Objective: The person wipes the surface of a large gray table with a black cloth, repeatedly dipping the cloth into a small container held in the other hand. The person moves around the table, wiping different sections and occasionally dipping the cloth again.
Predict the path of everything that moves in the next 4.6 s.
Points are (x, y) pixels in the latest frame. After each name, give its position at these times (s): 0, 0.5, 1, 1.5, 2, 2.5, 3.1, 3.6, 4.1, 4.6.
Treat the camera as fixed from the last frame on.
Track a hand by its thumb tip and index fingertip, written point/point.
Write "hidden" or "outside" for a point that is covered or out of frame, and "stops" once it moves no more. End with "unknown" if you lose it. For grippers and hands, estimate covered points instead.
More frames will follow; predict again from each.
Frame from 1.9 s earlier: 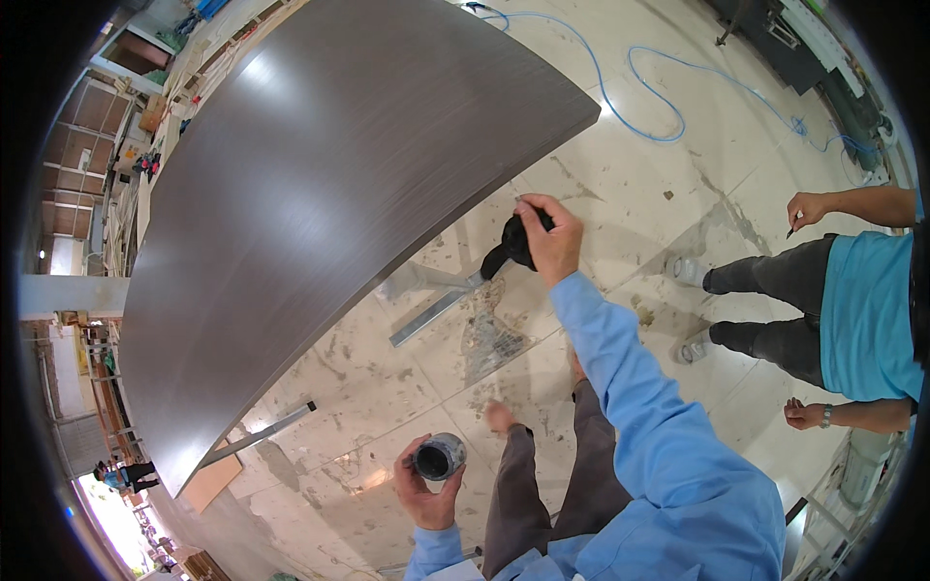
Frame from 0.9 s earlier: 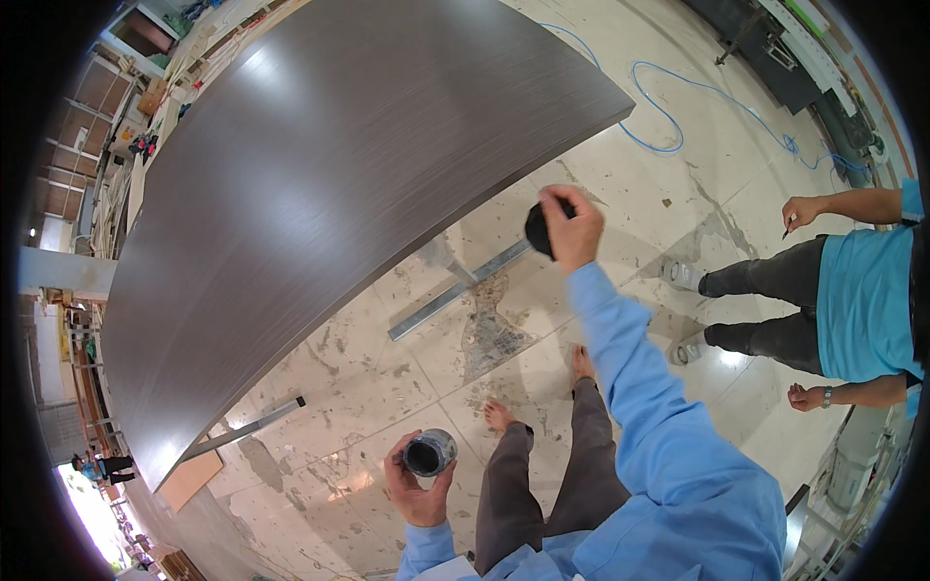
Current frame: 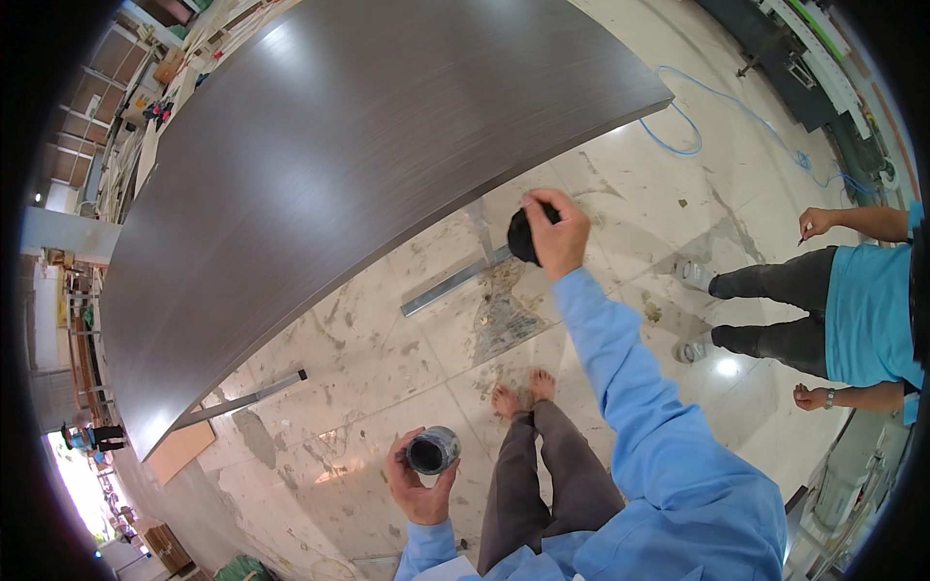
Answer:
black cloth: (525, 235) (466, 273) (413, 308) (387, 325) (376, 326) (374, 331) (330, 359) (297, 384) (306, 379) (267, 400)
small open jar of dark stain: (430, 452) (432, 465) (400, 475) (360, 489) (341, 491) (331, 498) (330, 503) (301, 501) (285, 505) (275, 506)
thin touch-up brush: hidden (449, 229) (383, 269) (377, 275) (371, 281) (367, 283) (312, 322) (276, 350) (261, 360) (247, 370)
left hand: (459, 463)/(413, 436) (463, 474)/(412, 451) (430, 485)/(383, 461) (385, 499)/(344, 477) (365, 502)/(326, 479) (354, 508)/(318, 486) (355, 512)/(315, 491) (323, 512)/(288, 489) (303, 516)/(273, 492) (293, 516)/(264, 495)
right hand: (522, 202)/(526, 198) (462, 237)/(462, 233) (408, 276)/(410, 270) (379, 296)/(383, 290) (369, 300)/(372, 294) (371, 295)/(375, 289) (321, 334)/(322, 328) (289, 360)/(292, 354) (298, 355)/(300, 350) (261, 378)/(263, 372)

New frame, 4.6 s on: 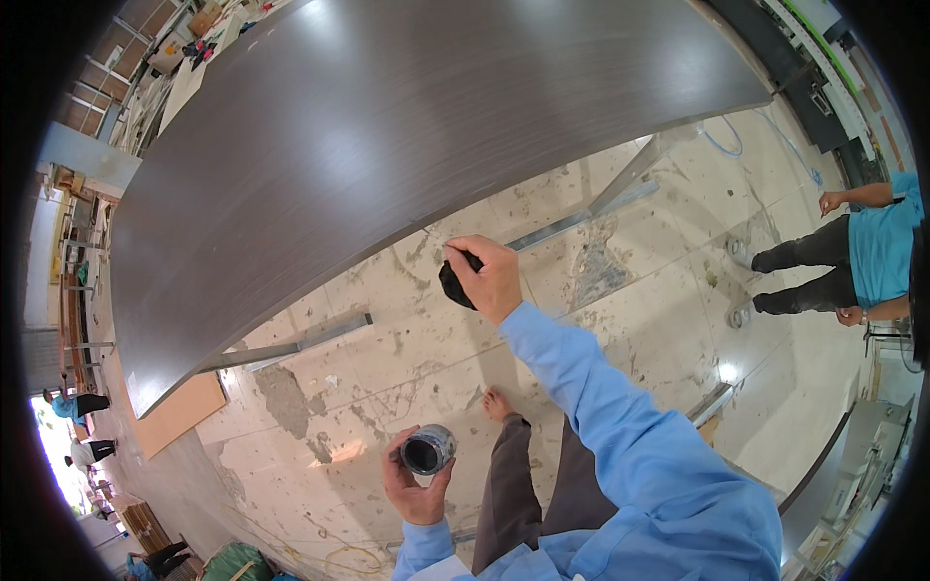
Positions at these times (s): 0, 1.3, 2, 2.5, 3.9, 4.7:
black cloth: (456, 279) (490, 265) (426, 223) (451, 227) (425, 296) (414, 298)
small open jar of dark stain: (426, 450) (407, 462) (343, 462) (305, 447) (309, 459) (327, 484)
thin touch-up brush: (433, 235) (501, 211) (457, 204) (490, 206) (433, 238) (404, 254)
left hand: (456, 462)/(409, 435) (434, 471)/(387, 447) (371, 473)/(325, 446) (327, 463)/(291, 429) (330, 474)/(298, 443) (350, 497)/(314, 469)
right hand: (459, 245)/(459, 239) (505, 225)/(505, 222) (442, 214)/(452, 218) (479, 213)/(484, 220) (434, 256)/(440, 252) (418, 265)/(422, 262)

